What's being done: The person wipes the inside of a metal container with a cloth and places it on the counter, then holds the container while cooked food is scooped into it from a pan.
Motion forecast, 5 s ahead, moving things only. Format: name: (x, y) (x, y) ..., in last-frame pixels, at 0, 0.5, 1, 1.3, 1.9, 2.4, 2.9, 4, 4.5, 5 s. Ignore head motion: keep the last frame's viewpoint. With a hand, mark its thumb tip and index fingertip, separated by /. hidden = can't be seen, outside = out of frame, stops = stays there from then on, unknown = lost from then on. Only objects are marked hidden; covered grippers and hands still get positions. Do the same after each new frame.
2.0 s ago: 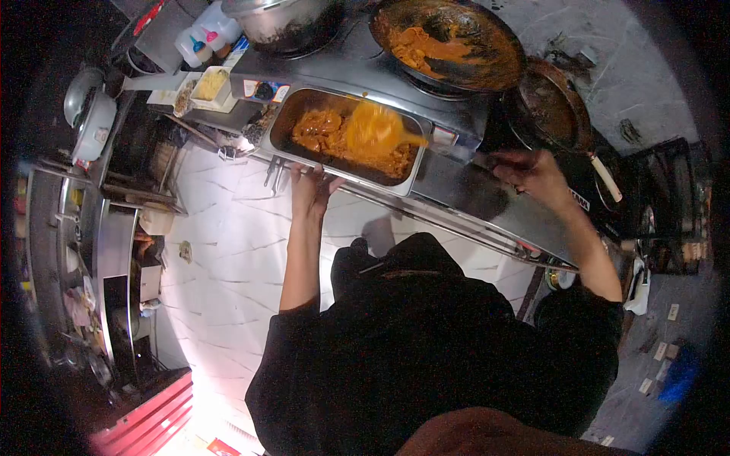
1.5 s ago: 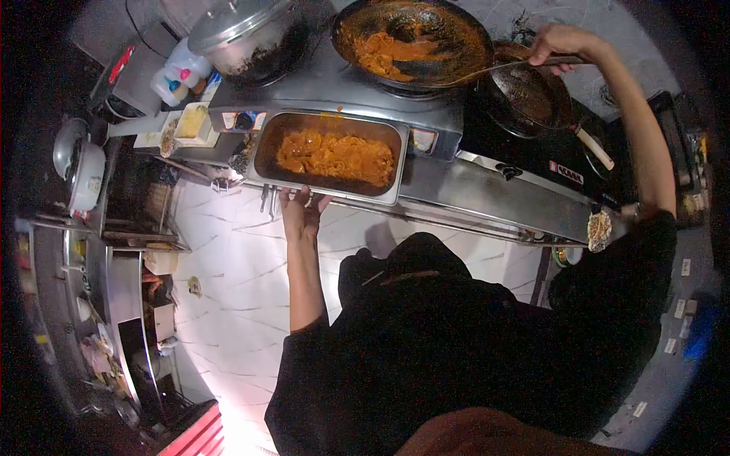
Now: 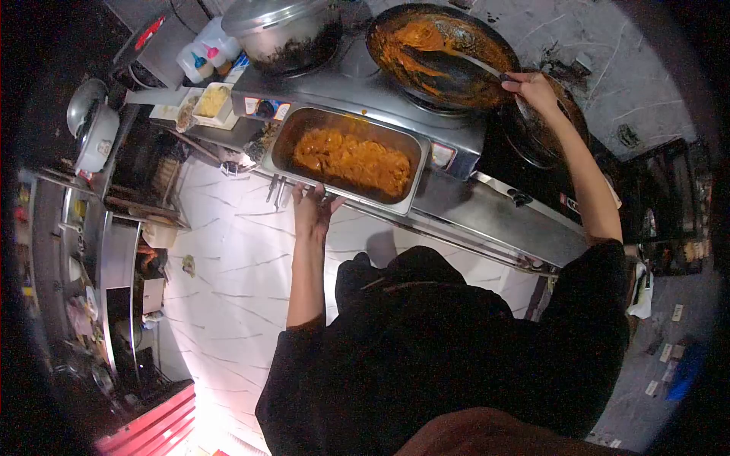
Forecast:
long-handled metal spatula: (468, 58) (490, 66) (388, 134) (374, 123) (398, 157) (500, 54) (439, 31) (451, 49) (464, 46) (535, 56)
right hand: (505, 85)/(509, 77) (543, 104)/(543, 88) (465, 144)/(451, 124) (436, 136)/(411, 114) (457, 176)/(430, 155) (551, 89)/(550, 72) (469, 18)/(472, 16) (477, 53)/(483, 53) (484, 42)/(487, 37) (581, 56)/(585, 55)

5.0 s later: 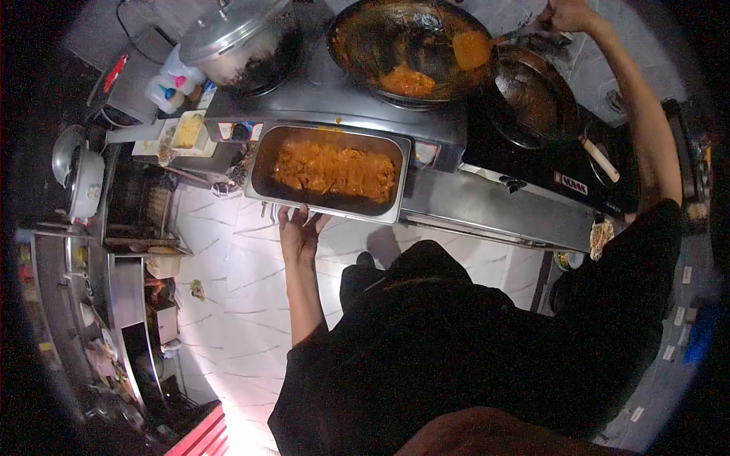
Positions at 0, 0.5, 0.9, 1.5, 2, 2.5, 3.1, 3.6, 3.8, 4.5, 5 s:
rectangular steel food container: (331, 171) (329, 172) (330, 172) (324, 177) (324, 179) (323, 177) (317, 178) (321, 175) (347, 178) (384, 186) (381, 187)
long-handled metal spatula: (510, 34) (437, 61) (426, 55) (433, 67) (405, 143) (427, 142) (465, 62) (458, 65) stops
stained beige cloth: (241, 168) (241, 168) (241, 168) (241, 168) (241, 168) (241, 168) (241, 168) (241, 168) (241, 168) (317, 107) (323, 118)
left hand: (301, 211)/(292, 199) (293, 207)/(292, 201) (300, 209)/(293, 200) (299, 211)/(290, 203) (296, 210)/(289, 204) (302, 210)/(289, 204) (303, 211)/(280, 201) (261, 197)/(257, 195) (243, 186)/(239, 182) (315, 118)/(313, 103) (315, 125)/(321, 115)
right hand: (559, 28)/(565, 26) (490, 49)/(479, 46) (483, 57)/(473, 51) (515, 83)/(496, 66) (480, 154)/(446, 143) (505, 154)/(483, 138) (491, 86)/(485, 64) (400, 179)/(406, 174) (416, 188)/(420, 189) (454, 197)/(457, 196) (456, 195)/(456, 193)

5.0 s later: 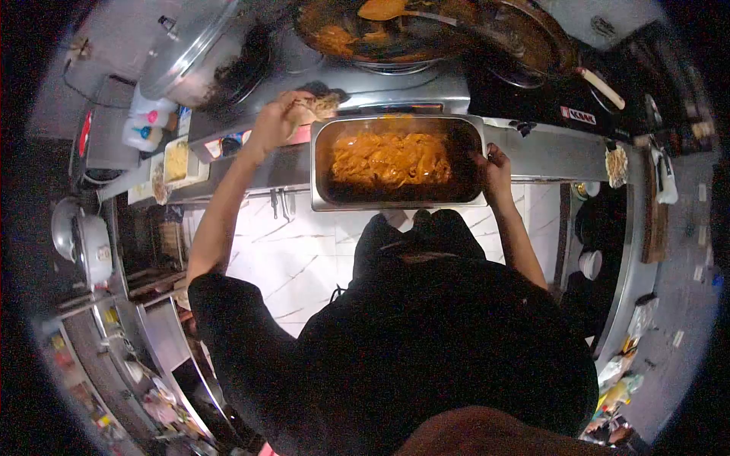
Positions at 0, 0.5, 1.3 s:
stained beige cloth: (316, 107) (480, 125) (253, 168)
left hand: (310, 116)/(314, 104) (461, 122)/(471, 113) (250, 179)/(241, 169)

